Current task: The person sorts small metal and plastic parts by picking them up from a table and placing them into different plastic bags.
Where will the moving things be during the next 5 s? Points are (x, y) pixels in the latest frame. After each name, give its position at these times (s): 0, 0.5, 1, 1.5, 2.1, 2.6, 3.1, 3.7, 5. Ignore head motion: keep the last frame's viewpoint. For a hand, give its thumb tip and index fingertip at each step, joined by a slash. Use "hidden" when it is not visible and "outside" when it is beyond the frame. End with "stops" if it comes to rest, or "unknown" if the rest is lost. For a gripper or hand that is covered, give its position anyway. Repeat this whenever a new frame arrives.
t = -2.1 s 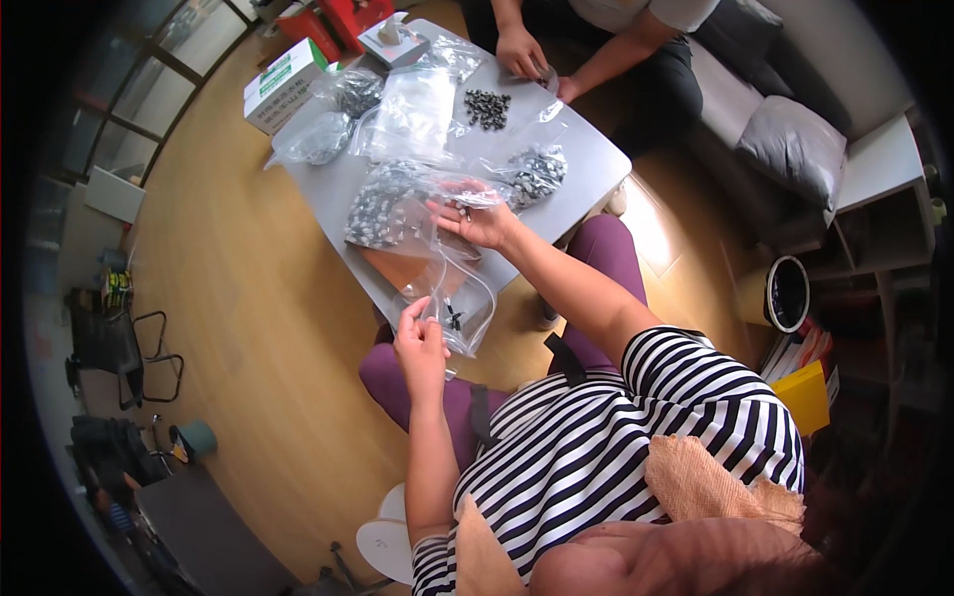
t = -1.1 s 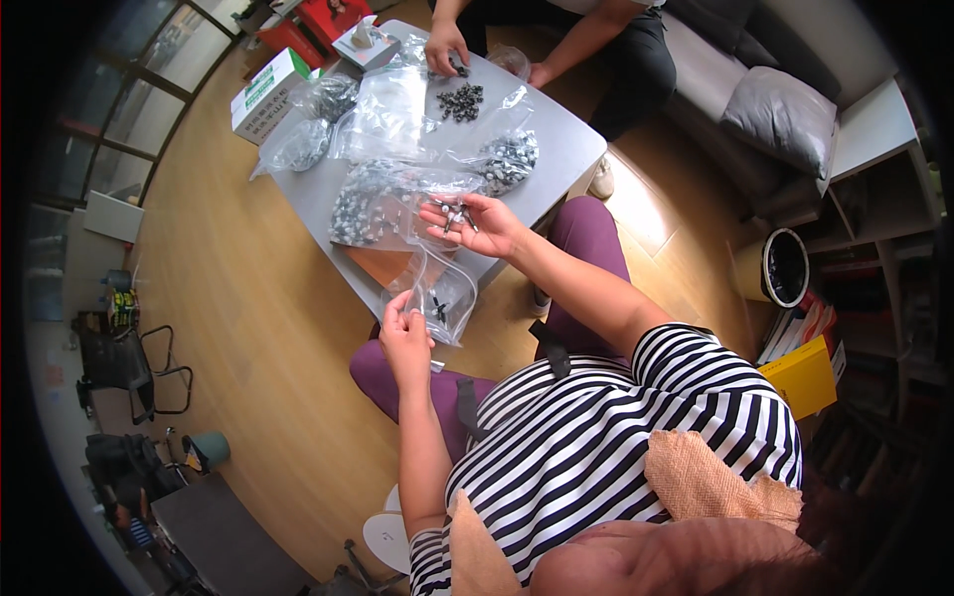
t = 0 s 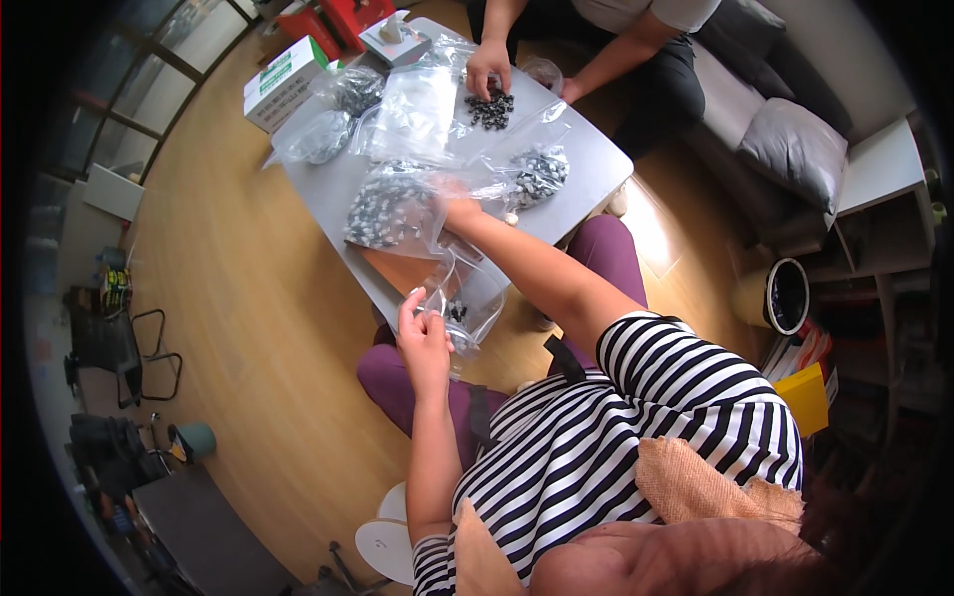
small clear zip bag: (462, 302) (469, 297) (474, 299) (470, 305) (452, 299) (442, 310) (318, 359) (367, 380) (422, 303)
handful of small black and white parts: hidden (469, 203) (481, 214) (489, 247) (532, 216) hidden hidden hidden hidden
left hand: (434, 312)/(426, 291) (437, 305)/(431, 287) (445, 307)/(439, 289) (443, 297)/(435, 279) (421, 301)/(412, 282) (395, 308)/(388, 291) (294, 403)/(296, 397) (328, 396)/(330, 396) (367, 304)/(367, 294)
right hand: (427, 203)/(424, 184) (474, 175)/(454, 183) (494, 196)/(465, 198) (502, 217)/(467, 235) (531, 204)/(519, 214) (495, 295)/(505, 294) (515, 327)/(506, 315) (504, 294)/(500, 287) (462, 199)/(460, 189)

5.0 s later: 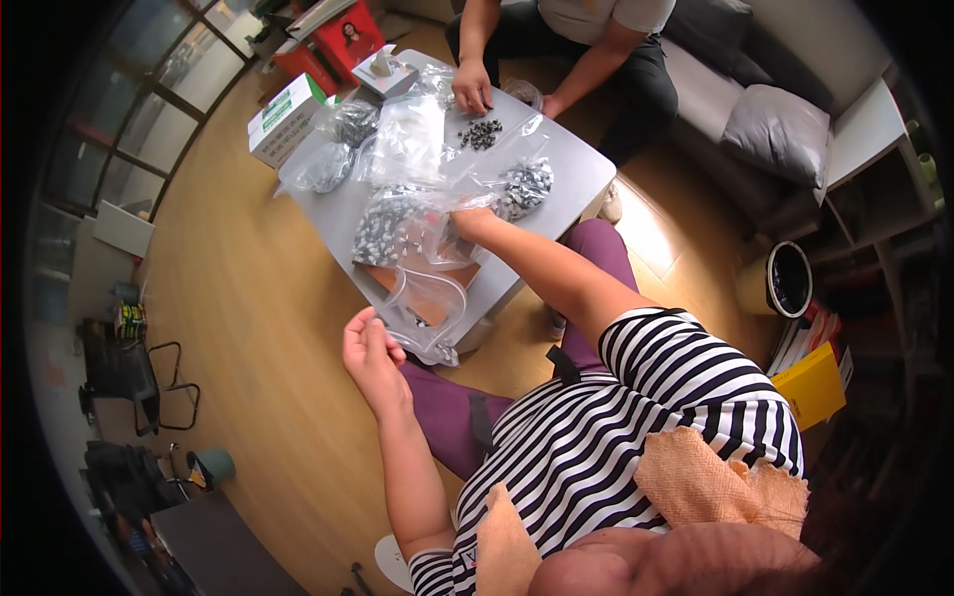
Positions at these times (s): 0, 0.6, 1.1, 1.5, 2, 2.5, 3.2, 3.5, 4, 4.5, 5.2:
small clear zip bag: (422, 314) (438, 309) (448, 308) (464, 305) (457, 299) (459, 301) (458, 305) (465, 304) (445, 306) (457, 304) (457, 309)
handful of small black and white parts: hidden (464, 227) (501, 238) (447, 304) hidden hidden hidden hidden hidden hidden hidden
handful of small black and white parts: hidden hidden hidden hidden hidden hidden (478, 238) (479, 264) hidden hidden hidden
left hand: (370, 319)/(370, 310) (395, 315)/(393, 306) (420, 309)/(412, 296) (439, 312)/(430, 297) (431, 316)/(424, 300) (433, 311)/(427, 297) (425, 311)/(417, 298) (436, 305)/(428, 291) (418, 316)/(408, 301) (431, 316)/(423, 303) (429, 319)/(419, 304)
right hand: (455, 221)/(453, 213) (475, 191)/(449, 207) (508, 208)/(484, 221) (460, 298)/(449, 293) (414, 248)/(386, 235) (437, 203)/(428, 205) (497, 201)/(462, 221) (482, 226)/(460, 259) (467, 236)/(467, 225) (446, 220)/(448, 216) (486, 201)/(448, 222)

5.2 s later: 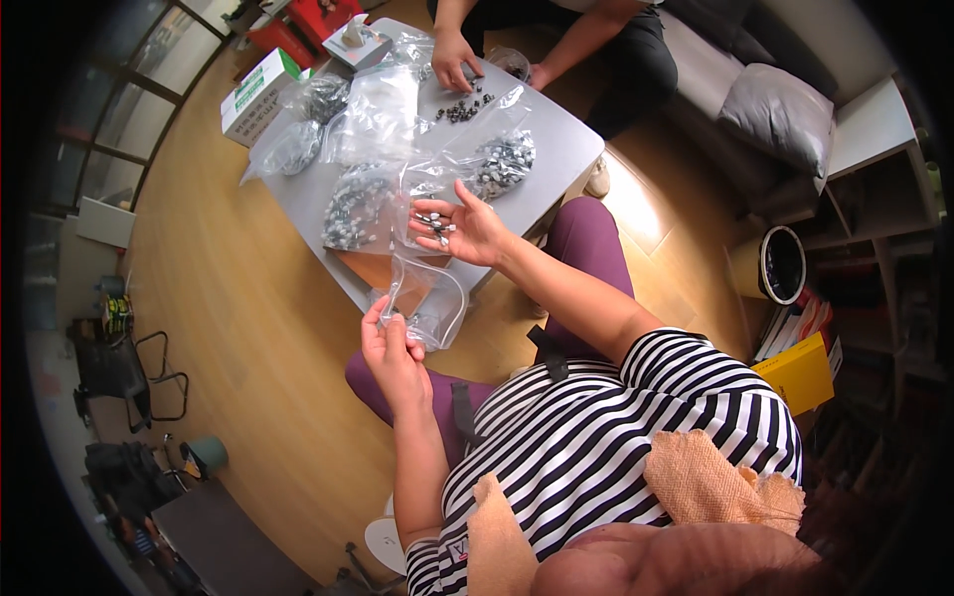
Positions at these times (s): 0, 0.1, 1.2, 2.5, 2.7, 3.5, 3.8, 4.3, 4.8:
handful of small black and white parts: hidden hidden hidden hidden hidden hidden (430, 198) (435, 208) (428, 237)
right hand: (457, 181)/(416, 205) (459, 181)/(417, 205) (449, 257)/(454, 257) (381, 192)/(383, 179) (399, 189)/(402, 185) (445, 217)/(435, 212) (431, 204)/(427, 198) (440, 175)/(416, 194) (452, 211)/(451, 206)

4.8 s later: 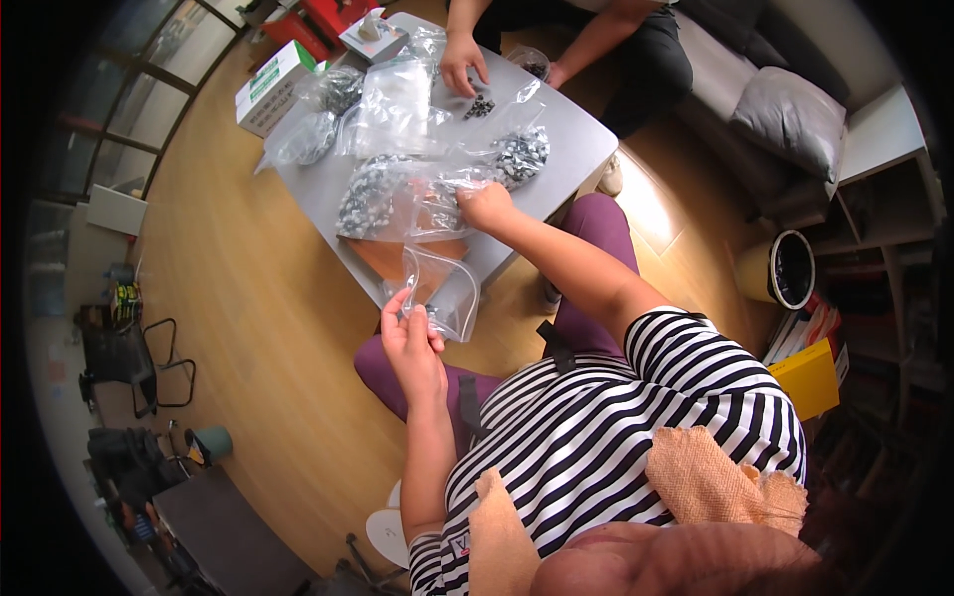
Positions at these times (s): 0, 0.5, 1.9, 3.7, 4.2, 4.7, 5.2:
handful of small black and white parts: (441, 229) (432, 265) hidden hidden hidden hidden hidden
handful of small black and white parts: hidden hidden hidden (448, 210) (435, 240) (421, 276) hidden
right hand: (465, 205)/(464, 200) (446, 273)/(441, 262) (451, 200)/(451, 192) (448, 167)/(427, 200) (457, 191)/(459, 189) (435, 273)/(435, 273) (449, 194)/(453, 193)

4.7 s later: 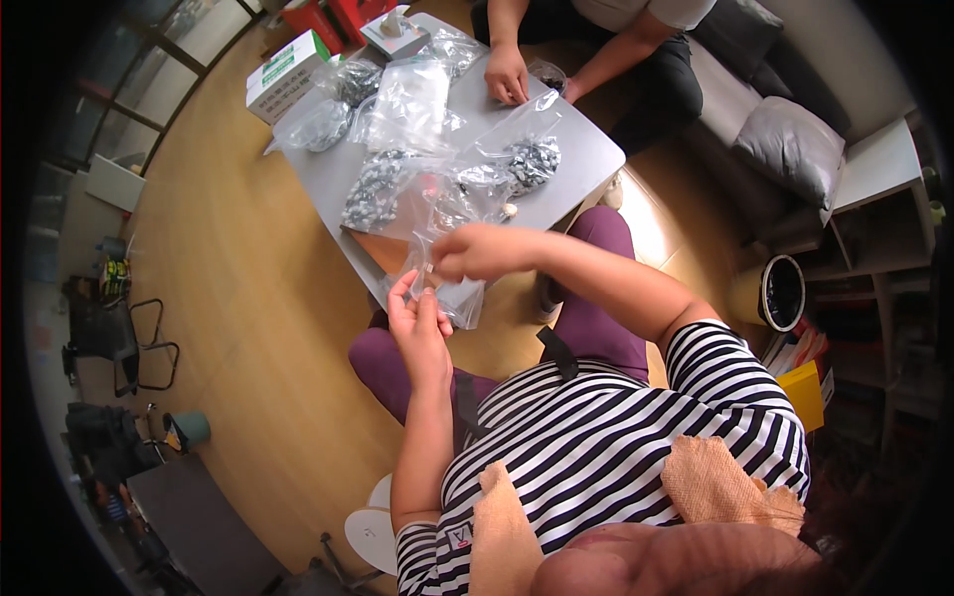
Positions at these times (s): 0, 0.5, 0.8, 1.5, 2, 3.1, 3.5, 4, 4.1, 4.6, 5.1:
small clear zip bag: (450, 291) (434, 288) (436, 287) (434, 288) (435, 289) (444, 289) (430, 292) (426, 285) (425, 287) (436, 290) (438, 290)
handful of small black and white parts: hidden hidden hidden hidden (446, 197) (423, 286) hidden hidden hidden hidden hidden
left hand: (429, 290)/(418, 275) (413, 300)/(402, 285) (414, 299)/(404, 285) (416, 302)/(405, 286) (413, 301)/(403, 286) (422, 296)/(411, 281) (405, 302)/(393, 287) (402, 302)/(394, 288) (403, 301)/(394, 287) (417, 299)/(405, 284) (420, 300)/(408, 284)
right hand: (444, 267)/(443, 268) (458, 195)/(462, 194) (459, 221)/(462, 219) (388, 232)/(366, 213) (448, 167)/(428, 175) (451, 255)/(457, 254) (446, 226)/(450, 224) (395, 230)/(378, 217) (403, 230)/(390, 216) (468, 171)/(438, 185) (482, 184)/(452, 204)

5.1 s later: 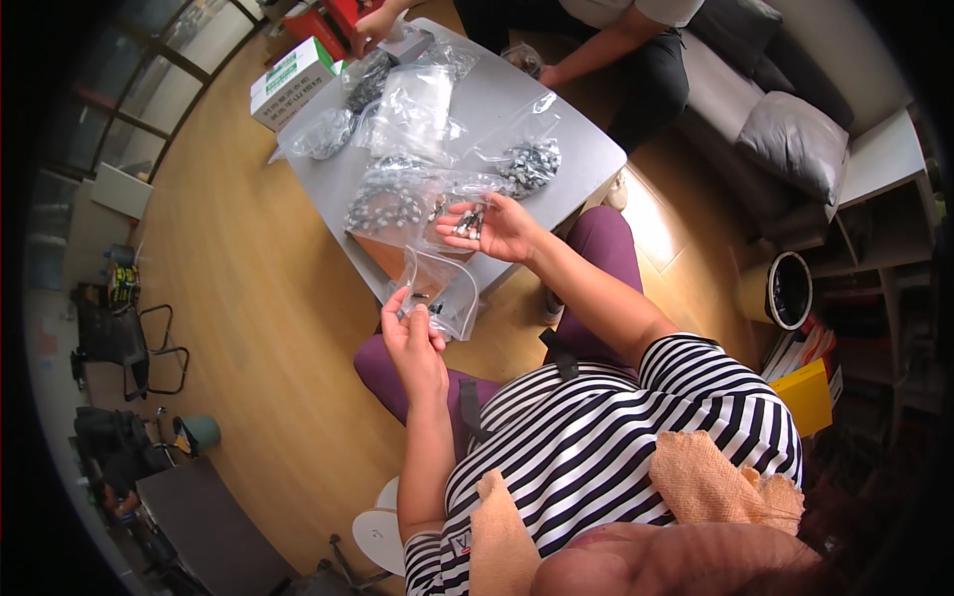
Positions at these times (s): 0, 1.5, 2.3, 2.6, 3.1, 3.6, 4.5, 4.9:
handful of small black and white parts: hidden (452, 218) (477, 226) (477, 228) (426, 299) hidden hidden hidden
right hand: (484, 187)/(454, 207) (457, 179)/(431, 191) (483, 190)/(450, 212) (491, 182)/(451, 210) (436, 303)/(445, 302) (419, 201)/(405, 186) (467, 184)/(442, 190) (474, 181)/(440, 188)

